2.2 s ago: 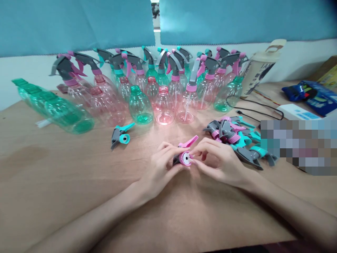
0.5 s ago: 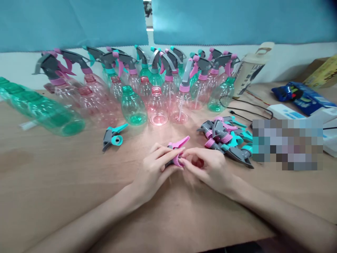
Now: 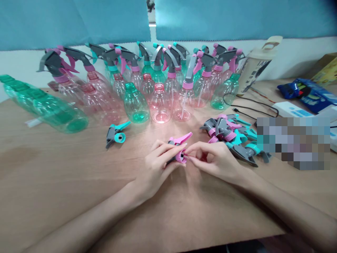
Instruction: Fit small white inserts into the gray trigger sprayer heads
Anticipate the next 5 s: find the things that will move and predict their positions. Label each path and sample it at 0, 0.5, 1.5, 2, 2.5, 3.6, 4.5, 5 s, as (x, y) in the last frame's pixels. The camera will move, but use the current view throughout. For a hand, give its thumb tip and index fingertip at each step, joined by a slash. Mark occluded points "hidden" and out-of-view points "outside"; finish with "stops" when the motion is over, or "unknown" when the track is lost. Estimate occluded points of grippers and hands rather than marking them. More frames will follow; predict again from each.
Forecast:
gray sprayer head with teal trigger: (115, 134) (115, 134) (115, 134) (115, 134) (115, 134) (113, 132) (142, 146) (162, 156)
pile of gray, pink and teal sprayer heads: (233, 137) (233, 137) (233, 137) (233, 137) (233, 137) (227, 143) (228, 140) (225, 142)
right hand: (190, 159)/(186, 158) (186, 158)/(182, 156) (196, 152)/(195, 149) (214, 156)/(225, 151) (247, 122)/(245, 122) (204, 137)/(204, 119) (189, 159)/(188, 140) (202, 149)/(207, 122)

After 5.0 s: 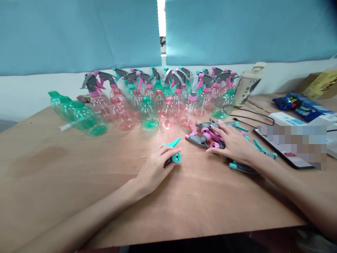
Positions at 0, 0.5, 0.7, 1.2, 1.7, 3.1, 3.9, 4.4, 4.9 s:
gray sprayer head with teal trigger: (172, 154) (177, 153) (177, 151) (175, 151) (180, 154) (179, 151) (177, 153) (177, 152) (173, 149)
small white ring insert: (177, 157) (180, 158) (179, 156) (178, 155) (182, 159) hidden hidden hidden (194, 142)
pile of gray, pink and teal sprayer heads: (227, 144) (223, 137) stops
left hand: (175, 161)/(182, 153) (179, 163)/(183, 151) (182, 162)/(184, 150) (177, 161)/(181, 151) (180, 164)/(187, 154) (182, 164)/(188, 157) (182, 161)/(184, 154) (180, 160)/(183, 153) (174, 157)/(178, 151)
right hand: (207, 150)/(210, 127) (194, 154)/(191, 148) (186, 161)/(181, 159) (181, 169)/(178, 153) (180, 173)/(176, 156) (184, 163)/(184, 167) (187, 161)/(188, 160) (187, 159)/(182, 160) (197, 142)/(200, 146)

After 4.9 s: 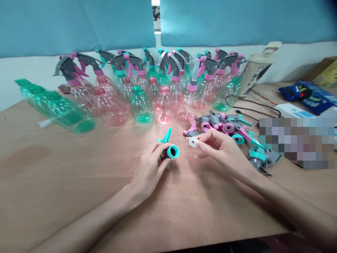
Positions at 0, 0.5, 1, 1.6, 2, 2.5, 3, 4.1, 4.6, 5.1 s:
gray sprayer head with teal trigger: (168, 149) (169, 150) (178, 158) (180, 159) (180, 159) (180, 160) (179, 159) (175, 158) (182, 168) (188, 169)
small white ring insert: (193, 142) (189, 154) (189, 161) (184, 164) (184, 164) (185, 165) (184, 163) (181, 165) (187, 170) (191, 175)
left hand: (170, 157)/(174, 150) (171, 159)/(175, 152) (178, 166)/(186, 158) (179, 170)/(187, 161) (178, 169)/(188, 159) (180, 170)/(188, 161) (179, 169)/(187, 161) (179, 167)/(183, 157) (182, 177)/(190, 166) (190, 181)/(195, 171)
right hand: (197, 143)/(200, 147) (187, 154)/(185, 155) (186, 160)/(193, 161) (192, 155)/(203, 148) (194, 167)/(190, 150) (192, 169)/(185, 154) (191, 167)/(186, 150) (189, 164)/(184, 143) (193, 181)/(183, 180) (207, 182)/(207, 178)

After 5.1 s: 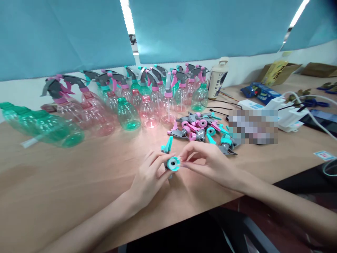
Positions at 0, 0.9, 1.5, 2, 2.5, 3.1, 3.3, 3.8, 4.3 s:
gray sprayer head with teal trigger: (170, 160) (196, 118) hidden hidden hidden hidden hidden hidden hidden
gray sprayer head with pink trigger: hidden hidden hidden hidden (172, 112) (169, 148) (178, 147) (179, 152) (176, 152)
small white ring insert: hidden hidden hidden hidden (175, 111) hidden hidden hidden (181, 154)
left hand: (173, 169)/(175, 160) (199, 118)/(207, 115) (204, 127)/(205, 125) (205, 130)/(205, 125) (183, 116)/(174, 109) (178, 167)/(178, 149) (182, 163)/(185, 145) (188, 162)/(187, 140) (177, 157)/(178, 151)
right hand: (183, 164)/(183, 161) (252, 147)/(248, 145) (212, 130)/(212, 117) (203, 109)/(200, 115) unknown

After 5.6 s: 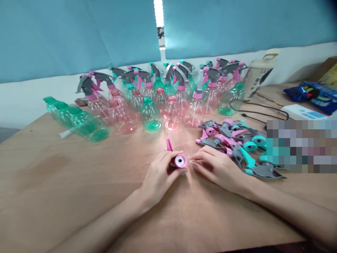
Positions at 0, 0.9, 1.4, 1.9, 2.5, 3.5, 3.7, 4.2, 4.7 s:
gray sprayer head with pink trigger: (176, 158) (177, 159) (178, 160) (179, 160) (180, 160) (190, 164) (190, 165) (181, 157) (182, 157)
small white ring insert: (180, 161) (181, 161) (182, 163) (183, 162) (186, 164) (193, 174) (194, 175) (201, 166) (194, 163)
left hand: (184, 169)/(182, 156) (183, 167)/(185, 155) (183, 167)/(185, 153) (183, 167)/(183, 158) (186, 169)/(189, 157) (195, 178)/(195, 172) (197, 178)/(195, 174) (184, 166)/(187, 157) (189, 168)/(190, 157)
right hand: (196, 163)/(191, 161) (197, 163)/(192, 160) (196, 171)/(189, 162) (193, 175)/(184, 160) (193, 175)/(185, 163) (198, 172)/(195, 176) (198, 172)/(195, 178) (206, 164)/(205, 169) (197, 168)/(199, 168)

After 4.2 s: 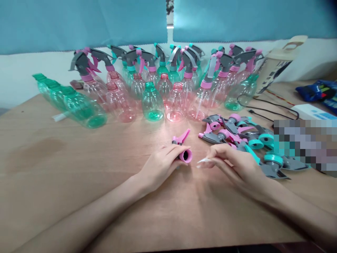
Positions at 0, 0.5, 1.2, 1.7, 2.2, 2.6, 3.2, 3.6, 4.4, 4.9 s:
gray sprayer head with pink trigger: (182, 150) (183, 150) (184, 151) (189, 157) (192, 159) (191, 159) (191, 157) stops
small white ring insert: (204, 161) (196, 157) (209, 157) (203, 164) (197, 166) (196, 165) stops
left hand: (185, 160)/(189, 151) (190, 162)/(191, 151) (186, 162)/(191, 150) (193, 170)/(198, 158) (196, 173)/(200, 163) (194, 171)/(199, 158) (192, 170)/(199, 156) (192, 171)/(198, 158) (193, 170)/(199, 158) (195, 170)/(199, 157)
right hand: (210, 159)/(208, 164) (200, 163)/(201, 163) (209, 156)/(205, 165) (203, 163)/(213, 173) (200, 164)/(198, 169) (205, 164)/(196, 161) (212, 180)/(205, 163) (204, 170)/(201, 150) (199, 168)/(195, 144) (198, 167)/(196, 151)

